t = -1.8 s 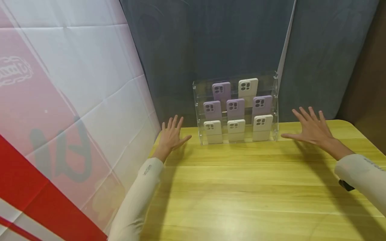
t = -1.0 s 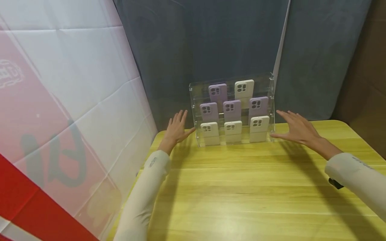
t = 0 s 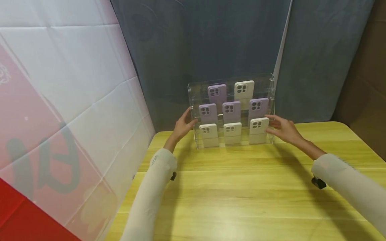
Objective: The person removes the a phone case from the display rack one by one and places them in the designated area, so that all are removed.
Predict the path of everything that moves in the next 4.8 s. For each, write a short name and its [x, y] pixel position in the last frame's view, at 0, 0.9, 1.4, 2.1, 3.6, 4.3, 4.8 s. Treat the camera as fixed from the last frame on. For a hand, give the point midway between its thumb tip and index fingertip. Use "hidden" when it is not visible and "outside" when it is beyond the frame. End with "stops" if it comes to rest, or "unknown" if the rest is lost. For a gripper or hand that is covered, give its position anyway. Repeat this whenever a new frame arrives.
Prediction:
white phone case: [258, 131] [257, 131] [256, 124] [256, 121] [221, 150] [207, 155] [195, 161]
right hand: [257, 123] [256, 121] [255, 115] [256, 108] [218, 134] [204, 139] [193, 144]

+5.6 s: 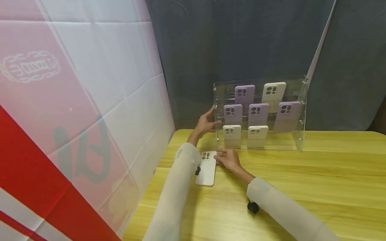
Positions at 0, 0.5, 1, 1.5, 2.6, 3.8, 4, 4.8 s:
right hand: [207, 153] [208, 155] [210, 155] [221, 155] [261, 148] [257, 129] [256, 128] [254, 123]

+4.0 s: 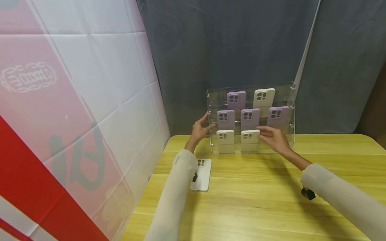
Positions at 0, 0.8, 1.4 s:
white phone case: [250, 141] [248, 136] [247, 131]
right hand: [248, 132] [246, 127] [247, 120]

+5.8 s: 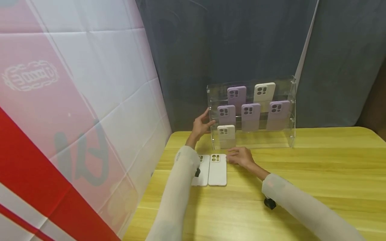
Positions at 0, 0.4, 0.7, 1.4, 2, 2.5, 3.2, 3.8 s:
white phone case: [227, 137] [227, 137] [227, 137] [227, 137] [227, 136] [227, 136] [231, 130] [234, 132]
right hand: [219, 154] [223, 148] [227, 142] [227, 132] [224, 127] [224, 126] [228, 119] [231, 119]

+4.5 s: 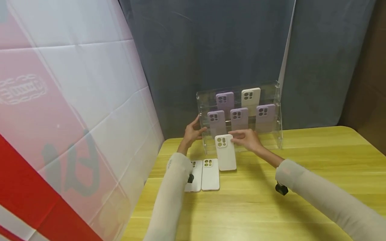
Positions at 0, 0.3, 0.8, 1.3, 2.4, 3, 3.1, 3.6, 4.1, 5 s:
white phone case: [226, 153] [227, 157] [227, 166] [228, 171] stops
right hand: [222, 136] [223, 141] [223, 148] [224, 155] [224, 159] [231, 156] [234, 155] [256, 144] [271, 127] [266, 108]

